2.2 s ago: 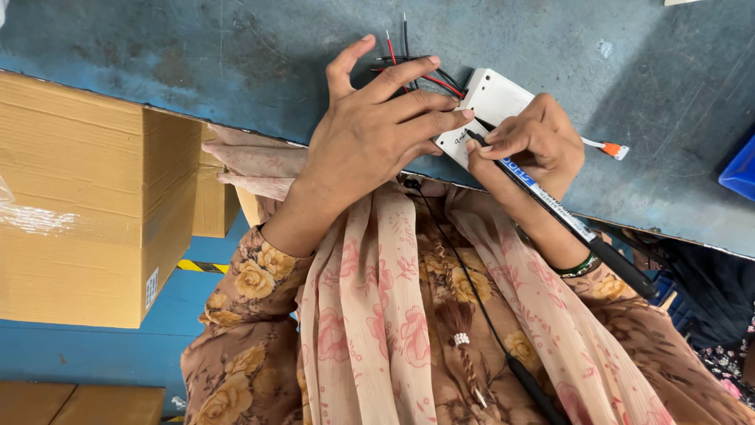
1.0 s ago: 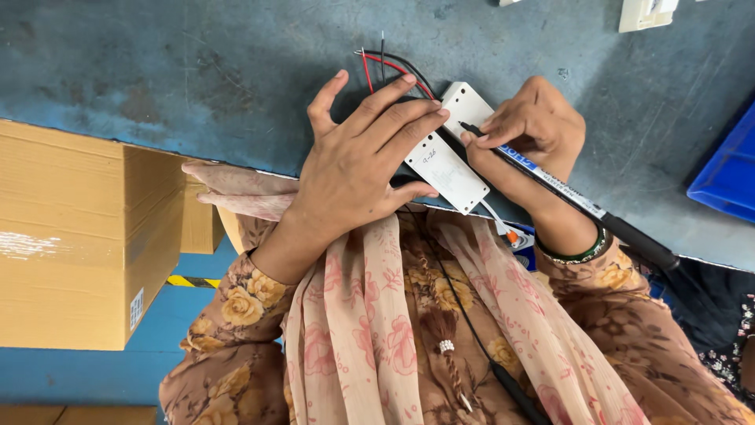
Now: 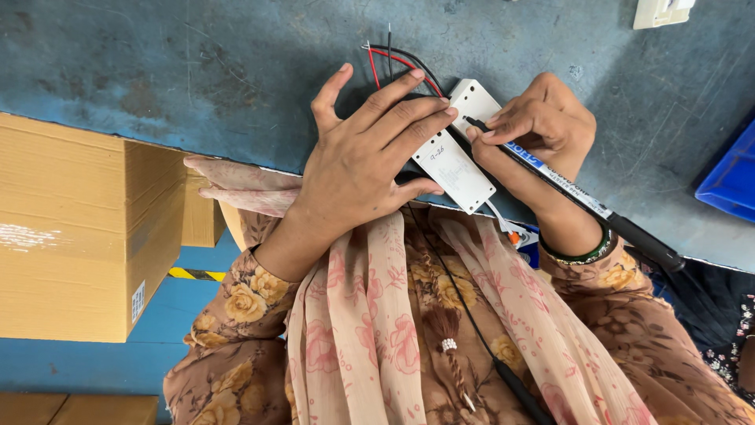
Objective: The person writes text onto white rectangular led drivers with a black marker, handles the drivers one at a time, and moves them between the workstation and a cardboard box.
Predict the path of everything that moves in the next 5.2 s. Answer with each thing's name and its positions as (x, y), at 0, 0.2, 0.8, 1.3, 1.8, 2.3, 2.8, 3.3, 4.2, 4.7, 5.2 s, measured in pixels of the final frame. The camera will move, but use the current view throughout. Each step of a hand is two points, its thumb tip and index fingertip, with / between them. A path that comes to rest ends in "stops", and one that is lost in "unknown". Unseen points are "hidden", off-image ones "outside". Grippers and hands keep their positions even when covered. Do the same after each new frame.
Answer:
black marker pen: (574, 192) (575, 194) (576, 195) (578, 194) (579, 194) (587, 192) (584, 193) (626, 171) (346, 93) (227, 80) (267, 67)
white LED driver with wires: (454, 171) (454, 173) (456, 172) (456, 171) (457, 171) (458, 173) (457, 172) (456, 171) (527, 207) hidden hidden
white LED driver with wires: (486, 117) (486, 117) (486, 117) (486, 117) (486, 117) (486, 117) (486, 117) (486, 117) (539, 181) hidden hidden
left hand: (444, 195)/(451, 112) (446, 195)/(450, 112) (449, 194)/(453, 112) (447, 193)/(454, 113) (447, 194)/(455, 114) (447, 193)/(456, 113) (446, 194)/(454, 114) (448, 197)/(452, 113) (313, 38)/(329, 48) (189, 38)/(203, 12) (213, 5)/(246, 35)
right hand: (471, 131)/(495, 137) (471, 132)/(495, 138) (474, 132)/(499, 137) (478, 126)/(502, 136) (477, 125)/(502, 135) (483, 124)/(508, 139) (481, 124)/(503, 138) (559, 109)/(566, 125) (493, 213)/(564, 157) (615, 281)/(642, 303) (574, 261)/(591, 268)

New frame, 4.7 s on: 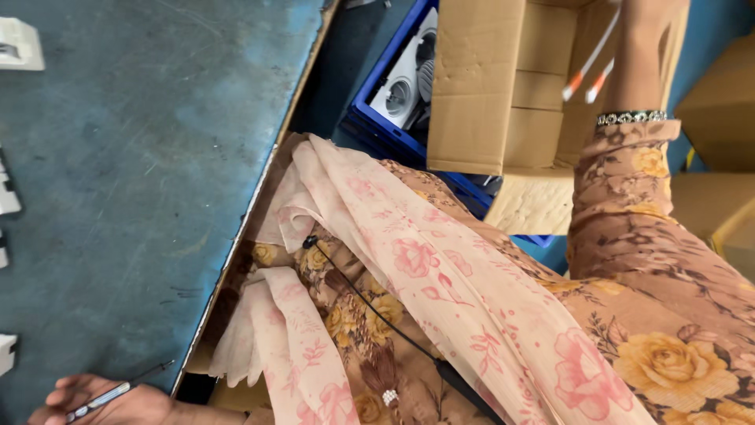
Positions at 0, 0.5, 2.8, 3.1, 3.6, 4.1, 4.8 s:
black marker pen: (100, 400) (89, 382) outside outside outside outside outside
left hand: outside/(38, 415) outside/(53, 400) outside outside outside outside (33, 268)/outside
right hand: (513, 20)/outside (477, 52)/(502, 28) outside outside outside (50, 19)/outside outside

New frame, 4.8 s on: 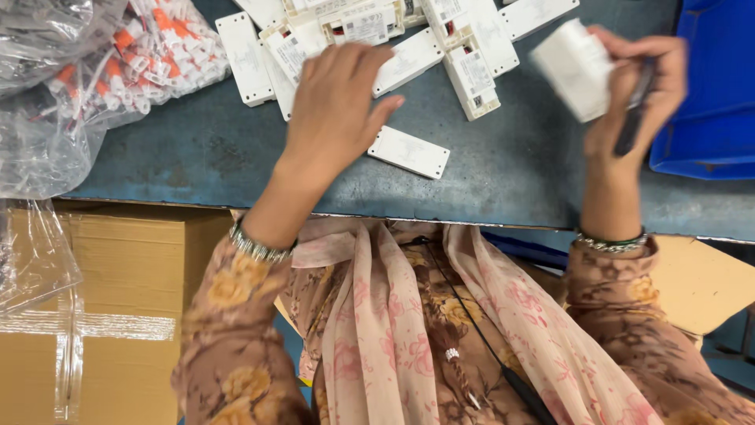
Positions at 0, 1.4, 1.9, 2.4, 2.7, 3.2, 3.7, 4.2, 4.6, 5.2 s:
black marker pen: (635, 106) (542, 105) (564, 87) (555, 113) (545, 115) (473, 67) (521, 58) (519, 74) (538, 104) (530, 172)
white rectangular LED driver: (408, 152) (408, 152) (408, 152) (443, 181) (436, 195) stops
white rectangular LED driver: (574, 68) (429, 129) (409, 130) (434, 152) (424, 166) stops
white rectangular LED driver: (405, 63) (391, 84) (395, 86) (427, 116) (422, 124) (415, 135) stops
white rectangular LED driver: (472, 80) (472, 80) (472, 80) (495, 75) (455, 101) (407, 91) (393, 89) (401, 96) (408, 102) (408, 102)
white rectangular LED driver: (449, 17) (449, 17) (449, 17) (449, 17) (449, 17) (458, 10) (449, 43) (437, 91) (400, 46) (352, 73)
left hand: (398, 105)/(386, 56) (421, 150)/(427, 119) (416, 181)/(414, 77) (443, 194)/(437, 108) (438, 133)/(464, 80) (399, 108)/(413, 77) (396, 104)/(390, 68) (419, 121)/(436, 80) (403, 73)/(401, 41) (427, 390)/(441, 344)
right hand: (613, 51)/(621, 43) (503, 84)/(515, 73) (504, 73)/(536, 55) (512, 100)/(538, 72) (501, 90)/(497, 80) (446, 45)/outside (473, 53)/(483, 15) (480, 38)/(462, 37) (510, 80)/(512, 60) (498, 148)/(507, 135)

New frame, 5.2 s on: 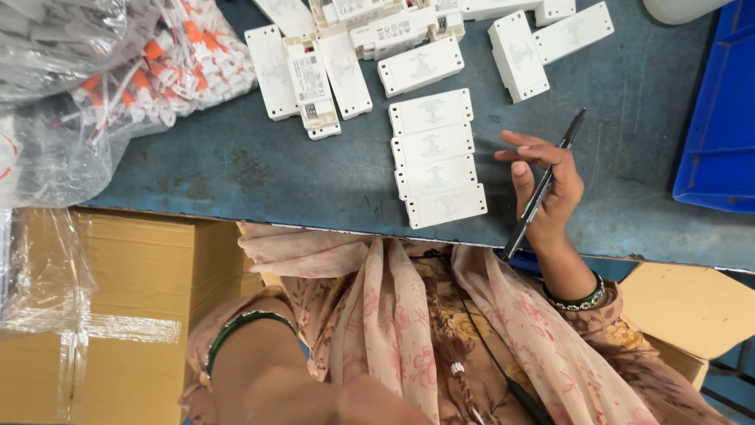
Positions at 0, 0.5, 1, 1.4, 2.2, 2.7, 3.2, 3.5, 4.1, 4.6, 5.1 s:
black marker pen: (544, 185) (553, 196) (492, 215) (498, 216) (491, 180) (509, 164) (489, 126) (525, 195) (535, 195) (570, 197) (587, 160)
white rectangular LED driver: (446, 207) (446, 207) (446, 211) (452, 222) (451, 216) (454, 221) (461, 214) (475, 209) stops
white rectangular LED driver: (436, 177) (436, 177) (436, 177) (436, 196) (438, 189) (441, 191) (446, 182) (451, 181) (457, 178) stops
white rectangular LED driver: (433, 144) (433, 144) (433, 144) (438, 163) (429, 161) (429, 162) (433, 153) (440, 150) (442, 155) stops
white rectangular LED driver: (431, 111) (431, 111) (431, 111) (434, 132) (417, 134) (417, 134) (420, 127) (427, 124) (426, 132) stops
white rectangular LED driver: (421, 66) (421, 66) (427, 77) (417, 106) (399, 110) (398, 109) (404, 101) (414, 95) (402, 106) (407, 112) (407, 112)
left hand: (466, 357)/(485, 311) (471, 346)/(498, 280) (430, 112)/(426, 61) (427, 134)/(415, 87) (409, 221)/(373, 158) (394, 211)/(352, 147) (398, 180)/(363, 123) (418, 152)/(393, 101) (461, 157)/(457, 123) (404, 144)/(398, 145) (381, 212)/(361, 152)
right hand: (516, 162)/(524, 150) (526, 168)/(532, 159) (451, 239)/(475, 184) (463, 232)/(474, 188) (476, 177)/(467, 118) (495, 168)/(475, 107) (481, 139)/(458, 78) (485, 236)/(501, 152) (491, 221)/(515, 161) (549, 199)/(551, 158) (596, 140)/(546, 143)

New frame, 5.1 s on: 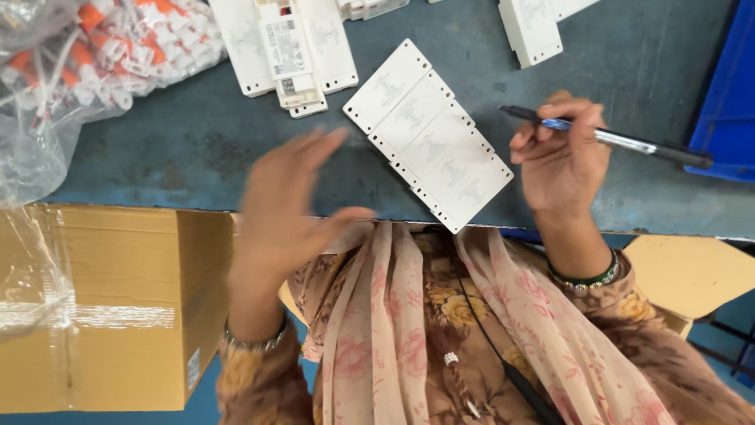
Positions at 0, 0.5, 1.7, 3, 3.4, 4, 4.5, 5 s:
black marker pen: (604, 136) (515, 204) (521, 166) (512, 209) (493, 192) (494, 182) (593, 185) (587, 167)
white rectangular LED driver: (477, 194) (473, 189) (502, 184) (505, 192) (500, 184) (500, 183) (514, 193) (514, 193)
white rectangular LED driver: (453, 166) (452, 163) (474, 164) (477, 174) (471, 168) (471, 165) (480, 178) (480, 178)
white rectangular LED driver: (433, 138) (434, 136) (446, 141) (447, 150) (440, 149) (441, 143) (450, 156) (450, 156)
white rectangular LED driver: (410, 112) (413, 106) (423, 115) (420, 132) (415, 132) (418, 134) stops
white rectangular LED driver: (386, 85) (390, 77) (395, 91) (399, 101) (383, 100) (381, 95) (394, 116) (394, 116)
left hand: (362, 214)/(332, 142) (438, 124)/(431, 46) (447, 130)/(421, 54) (429, 103)/(424, 46) (440, 112)/(441, 77) (429, 200)/(454, 87) (413, 236)/(399, 80) (343, 312)/(272, 210)
right hand: (618, 111)/(555, 113) (451, 194)/(484, 168) (500, 143)/(504, 120) (444, 227)/(499, 174) (435, 196)/(479, 155) (437, 195)/(479, 141) (531, 181)/(579, 123) (551, 155)/(579, 102)

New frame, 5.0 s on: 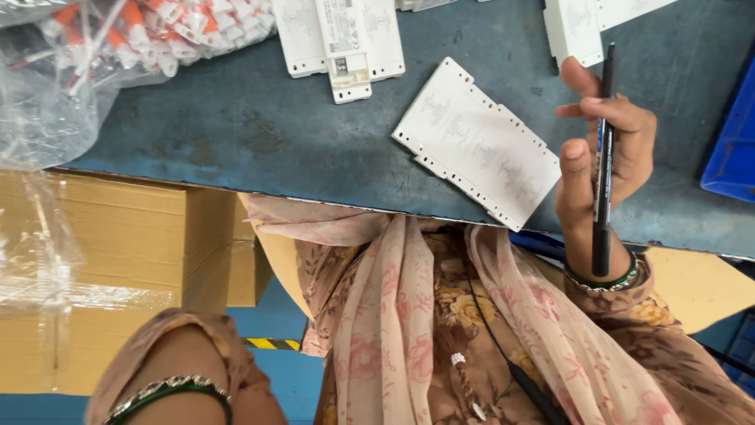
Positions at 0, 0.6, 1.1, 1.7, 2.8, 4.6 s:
black marker pen: (604, 159) (583, 99) (539, 126) (508, 157) (508, 153) (501, 239)
white rectangular LED driver: (533, 189) (533, 189) (533, 189) (533, 189) (533, 189) (425, 202)
white rectangular LED driver: (506, 169) (506, 169) (506, 169) hidden hidden (433, 173)
white rectangular LED driver: (479, 146) (479, 146) hidden hidden hidden (442, 140)
white rectangular LED driver: (432, 104) (432, 104) (418, 110) (415, 100) (414, 94) hidden
left hand: (362, 283)/(304, 177) (382, 272)/(321, 188) (406, 176)/(387, 118) (402, 159)/(382, 117) (376, 143)/(379, 120) unknown
right hand: (573, 145)/(599, 100) (498, 97)/(477, 86) (430, 134)/(442, 129) (415, 134)/(430, 132) (413, 128)/(434, 125) (460, 208)/(466, 154)

